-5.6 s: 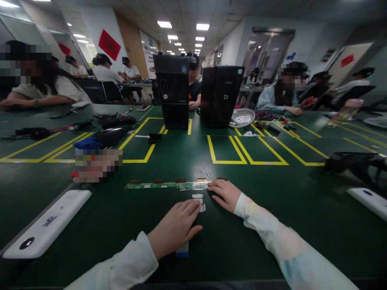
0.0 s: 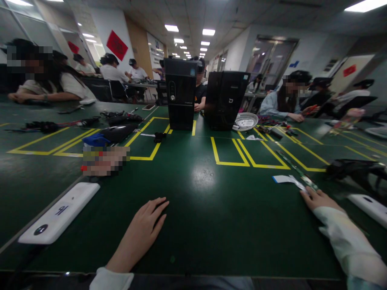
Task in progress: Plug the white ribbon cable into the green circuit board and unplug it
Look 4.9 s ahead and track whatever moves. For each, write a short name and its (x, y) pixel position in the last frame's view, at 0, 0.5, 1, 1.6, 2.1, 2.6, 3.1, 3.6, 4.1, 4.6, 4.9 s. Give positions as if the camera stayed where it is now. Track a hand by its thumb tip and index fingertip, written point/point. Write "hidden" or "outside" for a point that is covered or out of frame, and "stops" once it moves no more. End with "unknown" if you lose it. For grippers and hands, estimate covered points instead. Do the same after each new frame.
white ribbon cable: hidden (290, 175) (290, 176) (290, 176) (289, 180) (242, 174) (178, 207) (170, 228) stops
left hand: (164, 216)/(169, 202) (163, 216)/(169, 201) (163, 216)/(168, 201) (164, 215)/(169, 202) (164, 216)/(168, 201) (164, 215)/(169, 201) (158, 208)/(160, 199) stops

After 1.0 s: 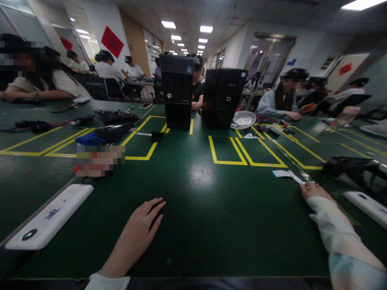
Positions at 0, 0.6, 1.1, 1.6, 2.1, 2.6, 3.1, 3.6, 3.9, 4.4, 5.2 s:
white ribbon cable: (287, 174) (288, 174) (286, 178) (240, 173) (175, 207) (167, 229) stops
long green circuit board: (304, 175) (305, 175) (304, 175) (305, 174) (305, 174) (305, 174) (305, 174) (305, 174) (303, 172) (277, 167) (208, 174)
left hand: (159, 217)/(165, 202) (160, 216)/(165, 202) (160, 217)/(165, 201) (160, 216)/(165, 202) (154, 209)/(157, 199) stops
right hand: (301, 181)/(303, 184) (302, 183)/(305, 184) (301, 182)/(304, 186) (254, 178)/(251, 174) (196, 205)/(189, 194) (190, 226)/(180, 208) (189, 227)/(180, 209) (276, 167)/(283, 164) (288, 171)/(298, 171) (264, 171)/(267, 167) (208, 200)/(204, 186)

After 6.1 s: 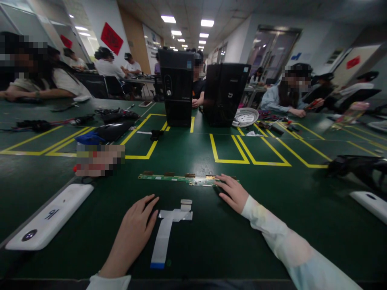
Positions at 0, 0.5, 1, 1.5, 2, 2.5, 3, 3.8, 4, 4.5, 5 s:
white ribbon cable: (165, 228) (168, 227) (188, 219) (191, 217) (190, 216) (191, 215) (189, 214) stops
left hand: (157, 211)/(157, 198) (181, 223)/(188, 209) (204, 218)/(205, 202) (210, 218)/(210, 200) (210, 217)/(210, 200) (208, 213)/(209, 198) (205, 209)/(209, 196) (195, 198)/(199, 188) (182, 199)/(186, 190) (152, 218)/(155, 202) (156, 213)/(157, 198)
right hand: (220, 194)/(215, 183) (213, 200)/(208, 186) (213, 200)/(208, 186) (214, 201)/(209, 189) stops

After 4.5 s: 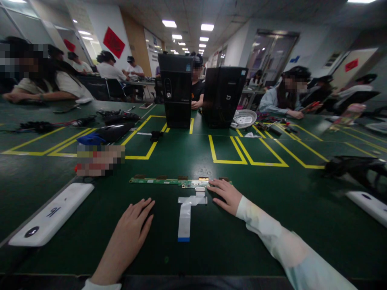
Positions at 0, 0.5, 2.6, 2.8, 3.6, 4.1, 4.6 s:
white ribbon cable: (185, 212) (185, 212) (279, 184) (282, 180) (285, 167) stops
long green circuit board: (181, 182) (178, 181) (297, 183) (300, 181) (303, 170) stops
right hand: (215, 199)/(207, 189) (206, 206)/(199, 193) (298, 198)/(299, 192) (298, 192)/(304, 190) (297, 177)/(302, 178) stops

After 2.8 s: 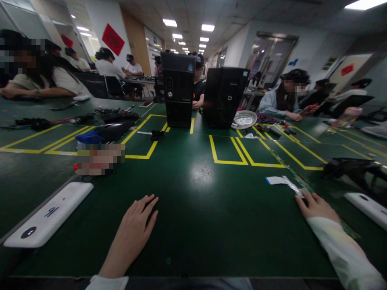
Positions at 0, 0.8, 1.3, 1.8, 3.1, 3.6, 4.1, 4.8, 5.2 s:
white ribbon cable: (282, 180) (285, 168) (286, 168) (285, 168) (207, 169) (178, 205) (171, 226) stops
long green circuit board: (301, 182) (303, 171) (305, 172) (304, 171) (305, 172) (305, 172) (305, 172) (306, 173) (304, 175)
right hand: (297, 193)/(303, 191) (296, 178)/(301, 179) (297, 176)/(303, 180) (298, 178)/(301, 178) (221, 172)/(220, 170) (199, 203)/(192, 194) (198, 218)/(187, 204) (296, 177)/(306, 177) (295, 182)/(302, 182)

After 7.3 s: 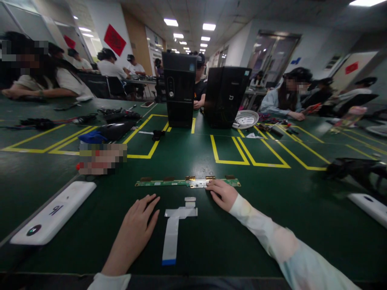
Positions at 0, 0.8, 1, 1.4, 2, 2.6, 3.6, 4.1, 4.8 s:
white ribbon cable: (172, 226) (173, 226) (176, 223) (194, 217) (196, 216) stops
long green circuit board: (187, 183) (192, 181) (193, 181) (194, 178) stops
left hand: (158, 212)/(159, 198) (179, 224)/(188, 208) (193, 226)/(202, 209) (210, 211)/(215, 202) (210, 214)/(214, 200) (211, 211)/(215, 197) stops
right hand: (213, 192)/(206, 191) (222, 190)/(214, 184) (221, 191)/(213, 184) (221, 194)/(213, 185) stops

